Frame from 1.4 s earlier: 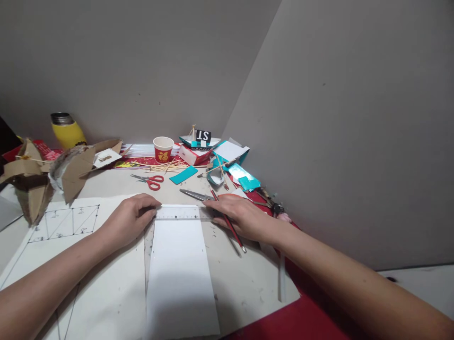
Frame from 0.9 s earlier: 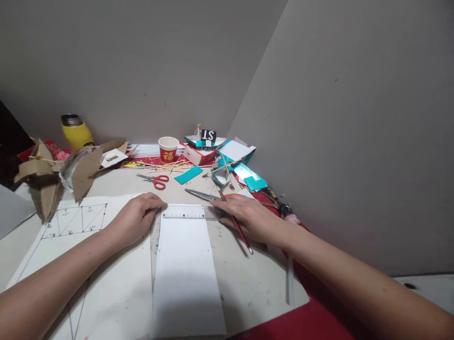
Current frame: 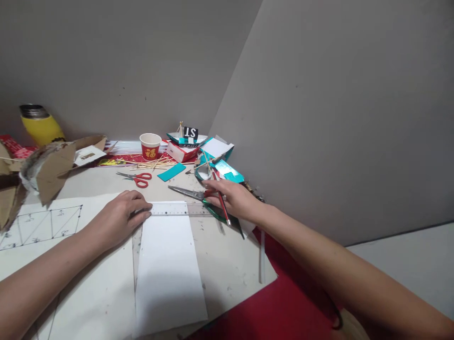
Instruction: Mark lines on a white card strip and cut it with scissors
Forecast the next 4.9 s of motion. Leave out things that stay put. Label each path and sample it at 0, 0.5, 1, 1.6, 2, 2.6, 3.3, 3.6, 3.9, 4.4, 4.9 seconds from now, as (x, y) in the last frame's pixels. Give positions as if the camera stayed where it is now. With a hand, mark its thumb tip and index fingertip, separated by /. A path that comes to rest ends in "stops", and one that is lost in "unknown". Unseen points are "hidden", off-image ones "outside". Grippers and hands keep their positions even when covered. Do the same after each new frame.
red pencil: (222, 201) (215, 193) (216, 191) (221, 182) (225, 224) (211, 219) (211, 219) (210, 219) (210, 220) (209, 220) (287, 202)
large scissors with orange and green handles: (200, 196) (202, 197) (202, 196) (209, 189) stops
right hand: (207, 201)/(200, 188) (208, 200)/(200, 192) (212, 199)/(202, 192) (222, 187)/(210, 188) (211, 211)/(201, 204) (201, 214)/(186, 212) (203, 215)/(186, 214) (202, 214)/(186, 214) (202, 214)/(185, 214) (200, 216)/(185, 214) (242, 181)/(210, 178)

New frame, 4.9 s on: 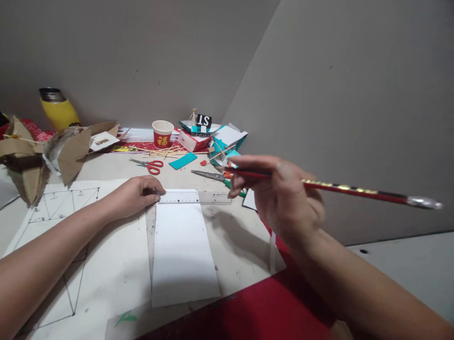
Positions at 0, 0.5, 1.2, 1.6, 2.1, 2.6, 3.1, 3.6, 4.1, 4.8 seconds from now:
red pencil: (323, 186) (212, 194) (192, 208) (193, 209) (192, 212) (192, 212) (192, 208) (268, 193) (236, 209) (232, 216)
left hand: (163, 197)/(164, 197) (163, 197)/(164, 197) (161, 199)/(164, 200) (161, 199)/(163, 200) (161, 199)/(163, 199) (161, 198)/(164, 199) (161, 199)/(164, 199) (162, 198)/(174, 198) (161, 198)/(173, 200) (160, 198)/(172, 202)
right hand: (270, 164)/(232, 161) (180, 199)/(181, 200) (169, 206)/(167, 212) (171, 209)/(167, 213) (169, 208)/(165, 212) (170, 208)/(166, 212) (169, 206)/(166, 211) (225, 192)/(224, 191) (210, 205)/(210, 207) (210, 208)/(206, 212)

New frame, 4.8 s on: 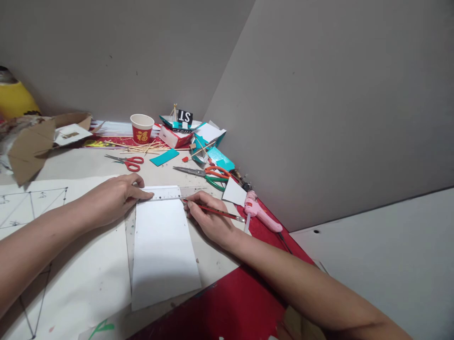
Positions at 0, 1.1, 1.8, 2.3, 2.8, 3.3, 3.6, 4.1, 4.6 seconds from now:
clear plastic ruler: (172, 194) (173, 194) (172, 192) (186, 231) (183, 262) stops
red pencil: (212, 210) (224, 202) (212, 198) (252, 244) (242, 275) (243, 280) stops
left hand: (140, 197)/(153, 201) (140, 196)/(153, 200) (135, 192)/(148, 184) (165, 190)/(161, 199) (160, 240)/(147, 258) (142, 247)/(143, 254) (140, 252)/(143, 254) stops
right hand: (191, 204)/(187, 208) (196, 195)/(190, 196) (201, 195)/(186, 184) (227, 237)/(208, 223) (218, 263)/(197, 256) (220, 268)/(198, 257) stops

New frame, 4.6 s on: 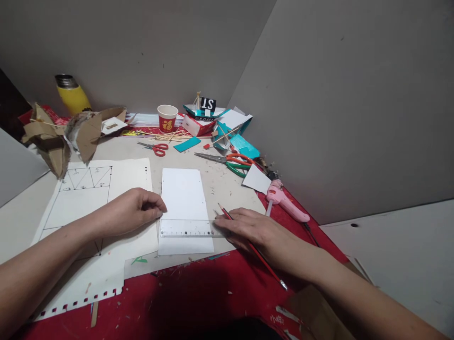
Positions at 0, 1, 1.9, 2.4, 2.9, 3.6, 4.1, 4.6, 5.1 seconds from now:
red pencil: (252, 246) (251, 245) (250, 243) (250, 244) (249, 243) (268, 272) (266, 270) (265, 271) (263, 274)
left hand: (165, 212)/(165, 216) (164, 212)/(164, 216) (201, 288)/(208, 264) (202, 297)/(200, 254) (205, 299)/(204, 250) stops
right hand: (232, 234)/(213, 225) (232, 235)/(213, 225) (231, 232)/(212, 224) (231, 233)/(212, 224) (230, 233)/(212, 223) (228, 247)/(218, 241) (225, 244)/(219, 248) stops

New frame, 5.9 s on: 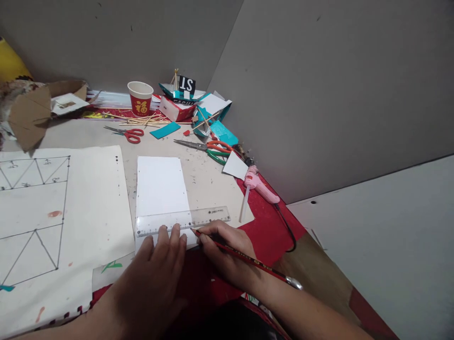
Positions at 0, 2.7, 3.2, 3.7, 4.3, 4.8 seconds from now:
red pencil: (244, 257) (188, 241) (189, 239) (211, 238) (229, 233) (240, 250)
right hand: (206, 235)/(199, 240) (146, 242)/(145, 251) (147, 242)/(145, 251) (160, 228)/(145, 231) (217, 232)/(197, 211) (232, 236)/(206, 221)

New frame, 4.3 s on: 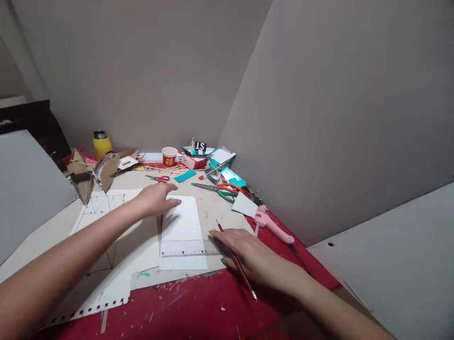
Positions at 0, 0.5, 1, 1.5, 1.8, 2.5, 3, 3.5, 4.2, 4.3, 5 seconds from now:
clear plastic ruler: (195, 247) (202, 248) (225, 223) (201, 222) (203, 230) (203, 228) (207, 228) (194, 207) (193, 207) (195, 210) (197, 229)
red pencil: (236, 260) (246, 276) (264, 261) (217, 251) (251, 255) (229, 271) (235, 278) (278, 236) (274, 229) (270, 219) (242, 241)
white card strip: (182, 230) (186, 233) (189, 236) (186, 238) (190, 237) (190, 242) (194, 243) (187, 227) (189, 227) (194, 230) (196, 252)
left hand: (180, 204)/(176, 192) (175, 201)/(174, 197) (177, 203)/(175, 199) (179, 198)/(176, 196) (186, 198)/(186, 193) (184, 204)/(183, 199) (195, 202)/(185, 201) (164, 194)/(154, 197) (157, 202)/(151, 196) (161, 211)/(156, 205) (174, 229)/(169, 225)
right hand: (227, 258)/(210, 238) (239, 263)/(216, 246) (245, 249)/(235, 224) (208, 244)/(207, 222) (231, 239)/(226, 225) (214, 261)/(215, 235) (223, 259)/(218, 235) (252, 214)/(238, 209) (231, 206)/(221, 207) (230, 206)/(222, 210) (228, 234)/(222, 217)

